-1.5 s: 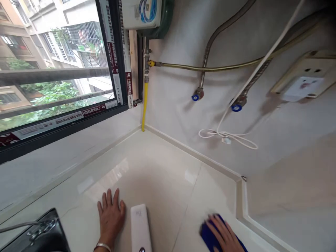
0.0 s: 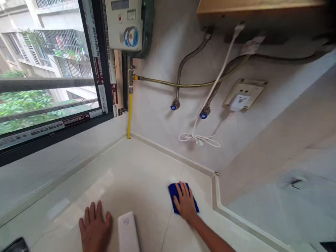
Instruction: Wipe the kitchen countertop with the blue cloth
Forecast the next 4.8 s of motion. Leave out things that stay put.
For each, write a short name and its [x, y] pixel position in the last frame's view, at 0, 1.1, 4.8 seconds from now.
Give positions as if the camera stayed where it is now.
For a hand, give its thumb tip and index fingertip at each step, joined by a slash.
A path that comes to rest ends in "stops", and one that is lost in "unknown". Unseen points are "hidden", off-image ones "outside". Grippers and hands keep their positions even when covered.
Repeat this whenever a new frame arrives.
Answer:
blue cloth: [182, 198] [167, 202] [115, 158]
left hand: [105, 213]/[99, 203] [105, 213]/[100, 202] [122, 162]/[119, 155]
right hand: [175, 196]/[176, 184] [176, 222]/[172, 206] unknown

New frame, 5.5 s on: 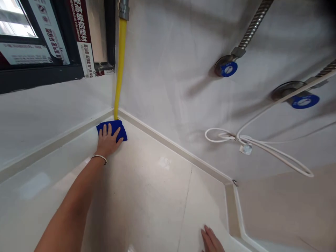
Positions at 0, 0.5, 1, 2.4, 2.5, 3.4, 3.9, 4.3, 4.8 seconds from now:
blue cloth: [112, 131] [133, 180] outside outside outside outside hidden outside outside
left hand: [122, 138]/[119, 128] [136, 191]/[142, 176] outside/[35, 246] outside outside outside unknown

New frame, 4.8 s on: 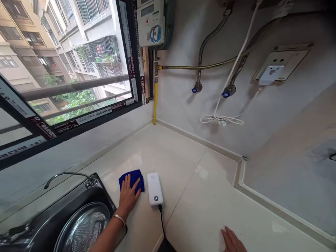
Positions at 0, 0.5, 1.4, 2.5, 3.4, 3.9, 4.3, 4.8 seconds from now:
blue cloth: [131, 183] [128, 160] [130, 168] [129, 206] [107, 164] [105, 172] [110, 181] [126, 199]
left hand: [138, 188]/[139, 178] [135, 163]/[133, 157] [136, 174]/[135, 166] [133, 218]/[136, 201] [117, 165]/[111, 159] [113, 174]/[107, 168] [116, 186]/[112, 178] [132, 208]/[134, 195]

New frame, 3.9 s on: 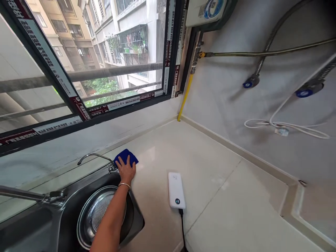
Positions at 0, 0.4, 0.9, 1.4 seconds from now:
blue cloth: [126, 159] [130, 169] [144, 191] [157, 161]
left hand: [133, 163]/[128, 156] [135, 175]/[131, 167] [150, 202]/[153, 190] [163, 170]/[164, 160]

